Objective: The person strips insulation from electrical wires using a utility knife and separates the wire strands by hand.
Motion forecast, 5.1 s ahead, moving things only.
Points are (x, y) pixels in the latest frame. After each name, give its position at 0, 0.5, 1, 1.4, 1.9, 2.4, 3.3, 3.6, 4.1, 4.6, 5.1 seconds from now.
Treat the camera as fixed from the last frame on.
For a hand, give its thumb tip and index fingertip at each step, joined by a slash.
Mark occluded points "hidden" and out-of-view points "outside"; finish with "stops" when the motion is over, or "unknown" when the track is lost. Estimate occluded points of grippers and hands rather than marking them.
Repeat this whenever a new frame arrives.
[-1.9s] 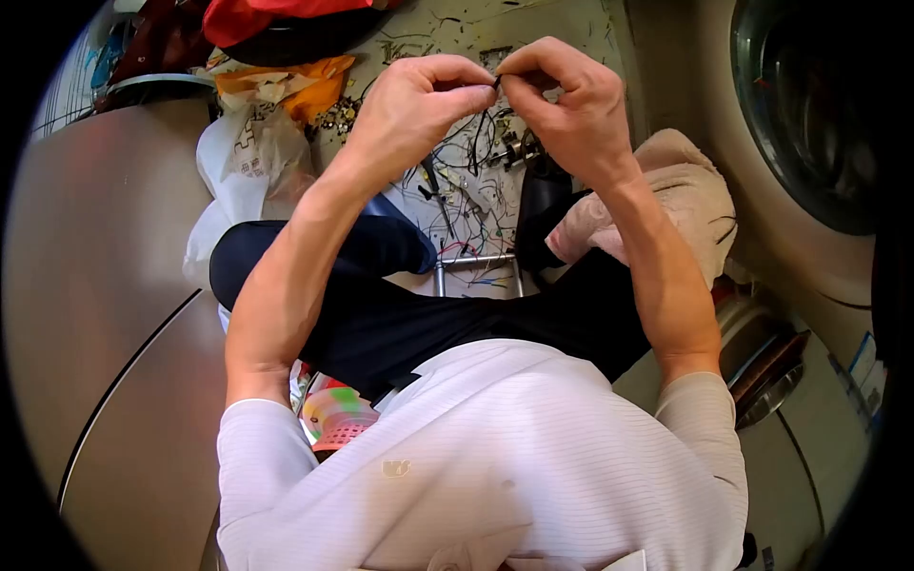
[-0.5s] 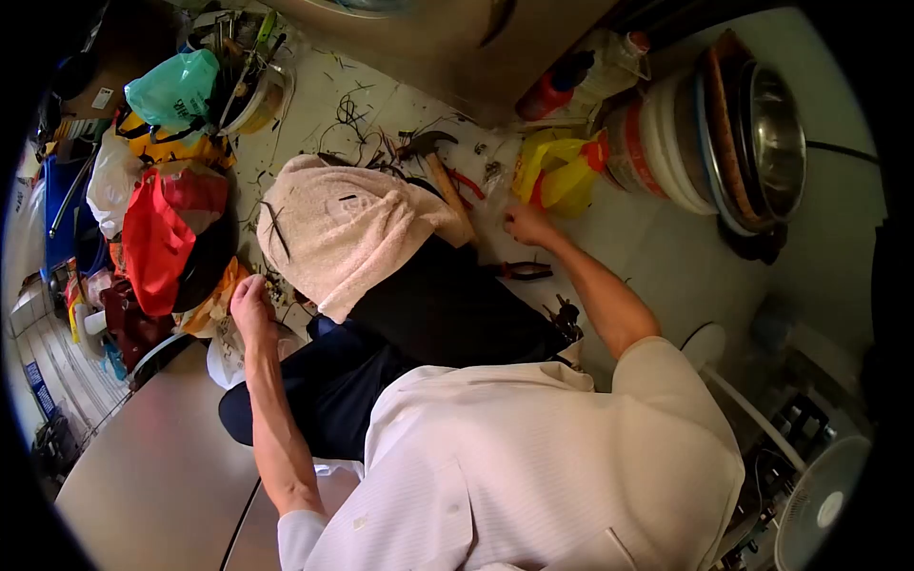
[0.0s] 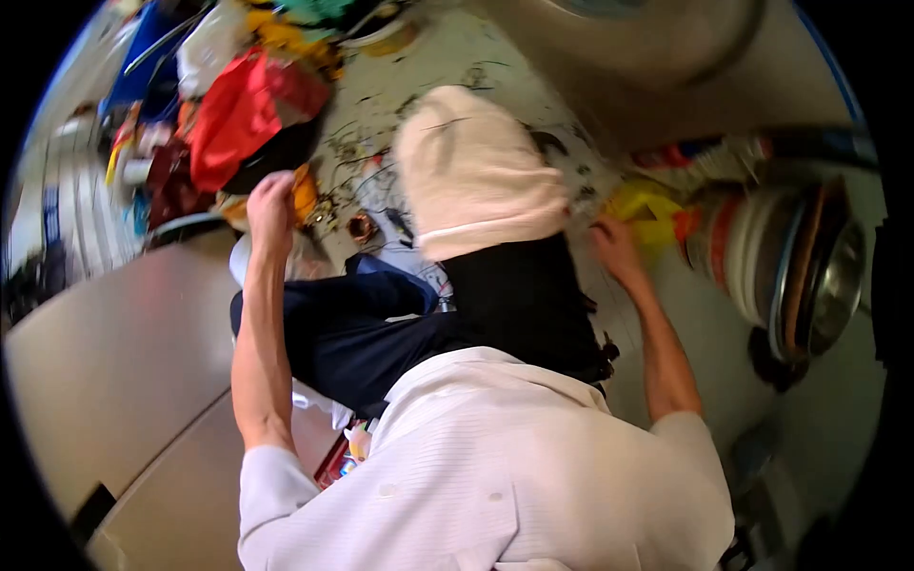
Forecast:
metal utility knife: (457, 231) (457, 231) (457, 231) (412, 190) (337, 116) (400, 117) (457, 138) (453, 164) (446, 165) stops
thin black insulated wire: hidden (205, 161) (208, 170) (233, 164) (274, 172) (292, 152) (334, 163) (335, 177) (332, 183) stops
left hand: (288, 175)/(293, 177) (203, 158)/(209, 155) (205, 177)/(210, 170) (230, 171)/(235, 168) (268, 179)/(276, 177) (281, 166)/(298, 162) (326, 166)/(334, 171) (316, 178)/(319, 186) (311, 180)/(310, 193) stops
right hand: (594, 231)/(592, 225) (316, 98)/(319, 90) (436, 222)/(438, 215) (378, 192)/(389, 182) (274, 161)/(282, 162) (293, 131)/(306, 134) (359, 151)/(365, 142) (351, 190)/(352, 162) (340, 201)/(356, 175) (337, 200)/(354, 174) (341, 205)/(359, 179)

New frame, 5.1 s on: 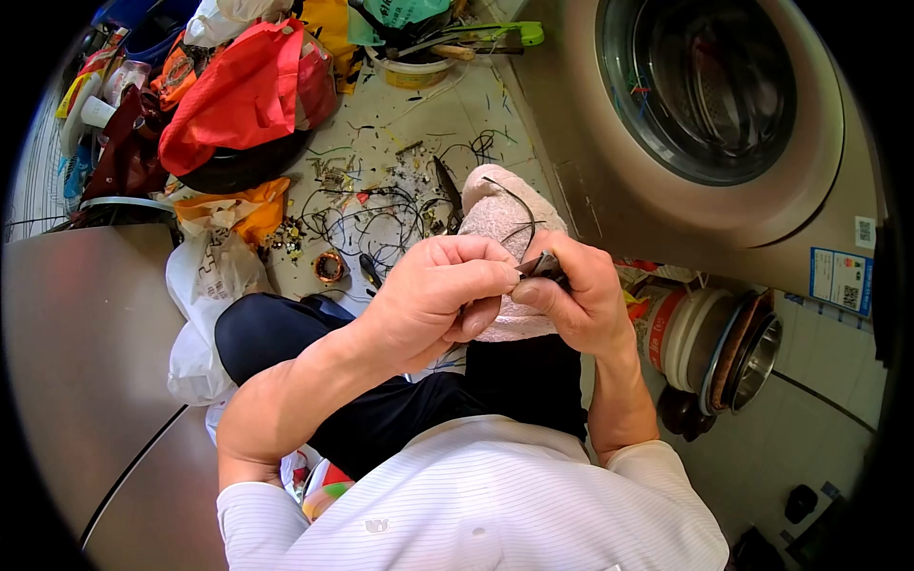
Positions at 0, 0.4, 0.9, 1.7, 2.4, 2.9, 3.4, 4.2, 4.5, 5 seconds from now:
metal utility knife: (543, 266) (539, 269) (551, 266) (549, 267) (543, 277) (552, 273) (551, 275) (550, 272) (527, 273) (497, 258)
thin black insulated wire: (520, 276) (518, 278) (522, 275) (516, 275) (517, 285) (519, 283) (522, 286) (478, 266) (464, 266) (450, 255)
left hand: (511, 270)/(509, 284) (514, 275)/(512, 283) (521, 277)/(528, 285) (512, 283)/(515, 292) (513, 287)/(510, 303) (517, 286)/(517, 299) (514, 287)/(513, 310) (452, 278)/(462, 275) (442, 277)/(460, 274) (429, 264)/(432, 238)
right hand: (509, 296)/(527, 272) (507, 295)/(534, 276) (521, 290)/(538, 272) (521, 283)/(539, 274) (515, 288)/(535, 279) (520, 281)/(542, 277) (521, 283)/(551, 284) (512, 265)/(501, 260) (492, 273)/(478, 270) (462, 261)/(459, 263)

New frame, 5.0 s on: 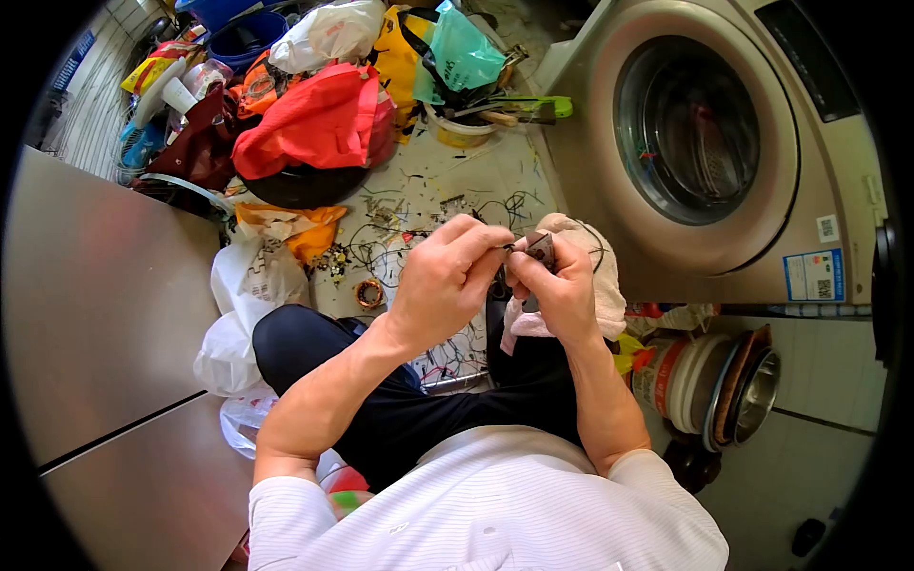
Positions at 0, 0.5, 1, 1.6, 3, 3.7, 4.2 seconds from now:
metal utility knife: (540, 254) (515, 246) (540, 339) (509, 249) (543, 246) (530, 231) (570, 242)
thin black insulated wire: (510, 247) (488, 261) (431, 207) (457, 255) (484, 236) (493, 239) (537, 241)
left hand: (497, 249)/(501, 231) (485, 240)/(490, 248) (406, 166)/(415, 174) (446, 213)/(454, 224) (461, 207)/(466, 222) (488, 220)/(491, 234) (522, 256)/(522, 264)
right hand: (516, 254)/(513, 257) (502, 255)/(499, 260) (516, 344)/(517, 348) (477, 247)/(481, 231) (513, 240)/(511, 240) (502, 232)/(501, 236) (563, 239)/(568, 234)

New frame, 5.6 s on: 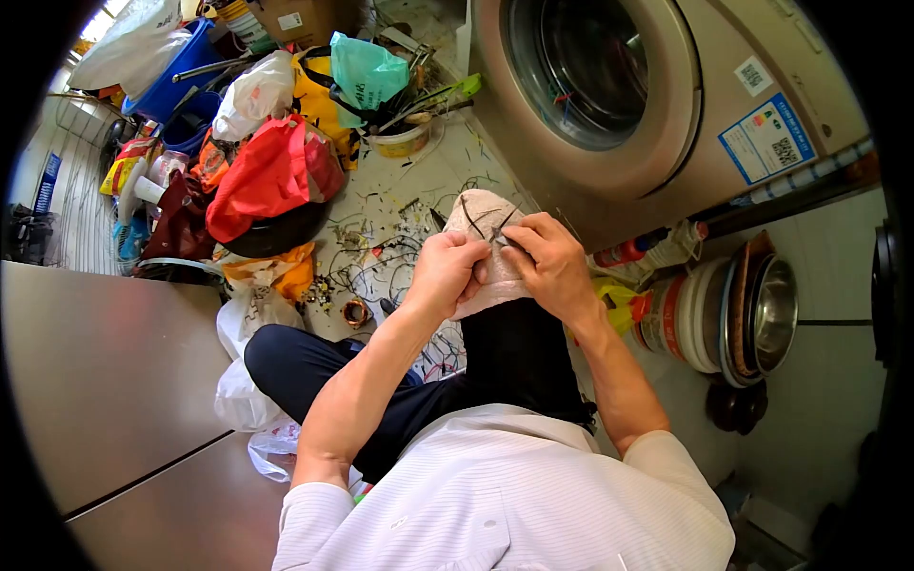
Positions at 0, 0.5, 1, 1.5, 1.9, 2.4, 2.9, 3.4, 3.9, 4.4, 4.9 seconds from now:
metal utility knife: (513, 243) (510, 243) (506, 245) (505, 246) (504, 248) (502, 251) (506, 252) (513, 251) (540, 229) (522, 253) (478, 257)
thin black insulated wire: (498, 230) (500, 227) (494, 234) (490, 238) (488, 241) (489, 241) (486, 247) (476, 259) (474, 248) (463, 260) (441, 261)
left hand: (486, 245)/(483, 260) (489, 247)/(489, 259) (482, 255)/(483, 266) (478, 260)/(477, 268) (473, 259)/(473, 266) (472, 253)/(470, 259) (468, 261)/(462, 270) (460, 277)/(457, 284) (457, 283)/(455, 288) (445, 286)/(443, 288) (435, 272)/(435, 259)
right hand: (513, 249)/(511, 232) (511, 250)/(511, 233) (506, 252)/(507, 235) (504, 252)/(505, 236) (504, 253)/(503, 236) (507, 259)/(505, 241) (508, 260)/(507, 241) (515, 258)/(513, 237) (514, 227)/(509, 239) (489, 250)/(495, 260) (452, 265)/(455, 269)

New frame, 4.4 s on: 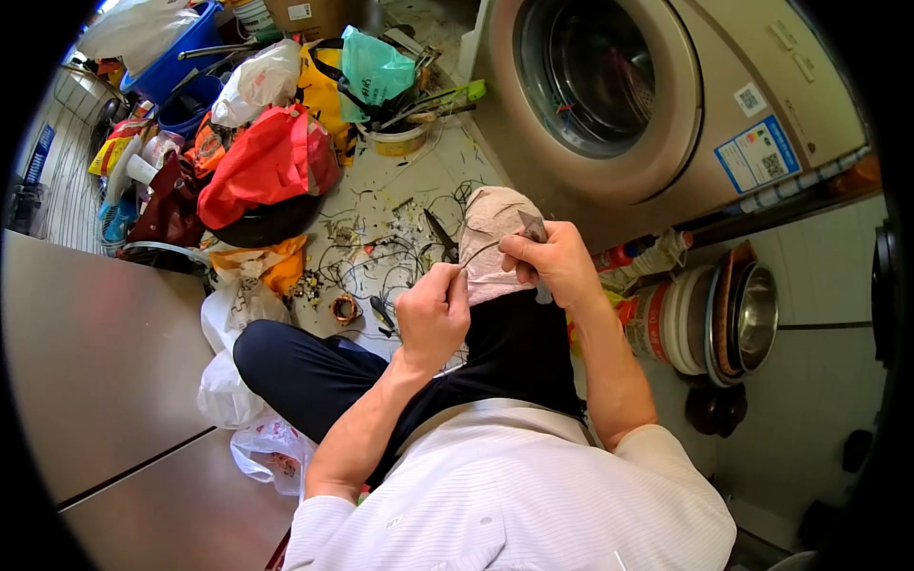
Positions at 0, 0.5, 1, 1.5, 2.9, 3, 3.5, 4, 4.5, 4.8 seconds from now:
metal utility knife: (537, 246) (496, 247) (484, 251) (499, 252) (439, 260) (445, 266) (554, 252) (566, 250) (577, 249) (555, 251)
thin black insulated wire: (480, 250) (459, 249) (426, 252) (417, 254) (402, 262) (400, 263) (422, 241) (423, 235) (424, 239) (431, 240)
left hand: (460, 274)/(458, 276) (454, 259)/(452, 247) (400, 234)/(410, 242) (389, 234)/(401, 243) (385, 234)/(389, 251) (381, 232)/(386, 246) (399, 213)/(406, 233) (399, 205)/(406, 223) (395, 208)/(403, 227) (403, 209)/(409, 228)
right hand: (506, 241)/(510, 251) (469, 254)/(472, 258) (458, 241)/(459, 251) (471, 245)/(470, 240) (415, 261)/(417, 266) (420, 268)/(423, 273) (530, 247)/(531, 239) (532, 234)/(532, 207) (506, 257)/(511, 217) (469, 292)/(472, 255)

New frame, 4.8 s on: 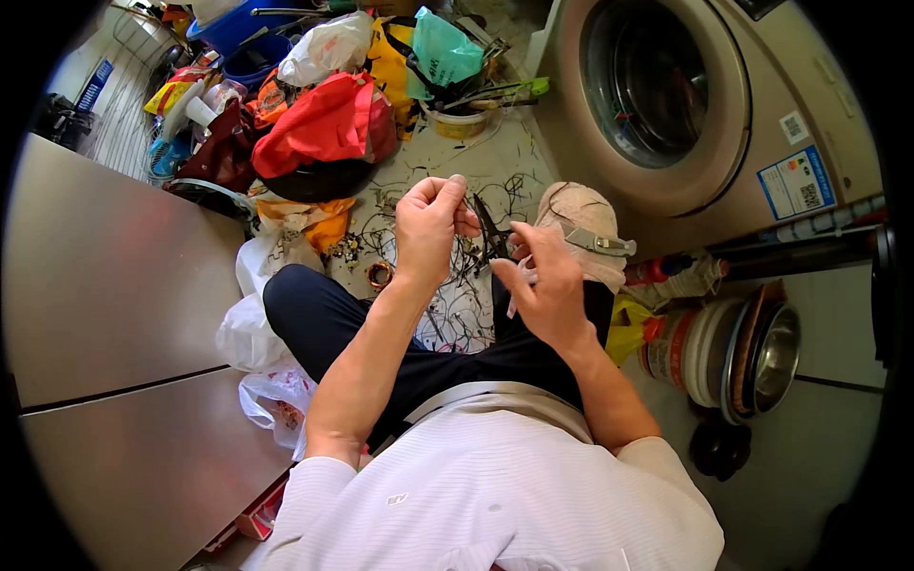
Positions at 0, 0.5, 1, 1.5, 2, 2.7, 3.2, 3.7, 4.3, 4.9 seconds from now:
thin black insulated wire: (478, 210) (440, 209) (299, 150) (207, 152) (292, 149) (331, 190) (332, 199) (358, 208) (369, 208) (359, 208)
thin reddish inner wire strand: hidden hidden hidden hidden hidden hidden hidden (360, 201) (371, 219) (549, 315)
left hand: (457, 176)/(460, 195) (399, 158)/(406, 177) (180, 127)/(197, 133) (143, 93)/(157, 104) (240, 108)/(251, 127) (280, 131)/(287, 149) (278, 127)/(285, 146) (350, 176)/(355, 194) (346, 164)/(350, 171) (268, 159)/(263, 163)
right hand: (506, 263)/(515, 229) (460, 234)/(456, 217) (400, 179)/(399, 182) (367, 194)/(357, 180) (327, 166)/(332, 139) (371, 204)/(368, 209) (376, 253)/(371, 260) (378, 202)/(365, 195) (381, 214)/(373, 223) (625, 343)/(622, 351)

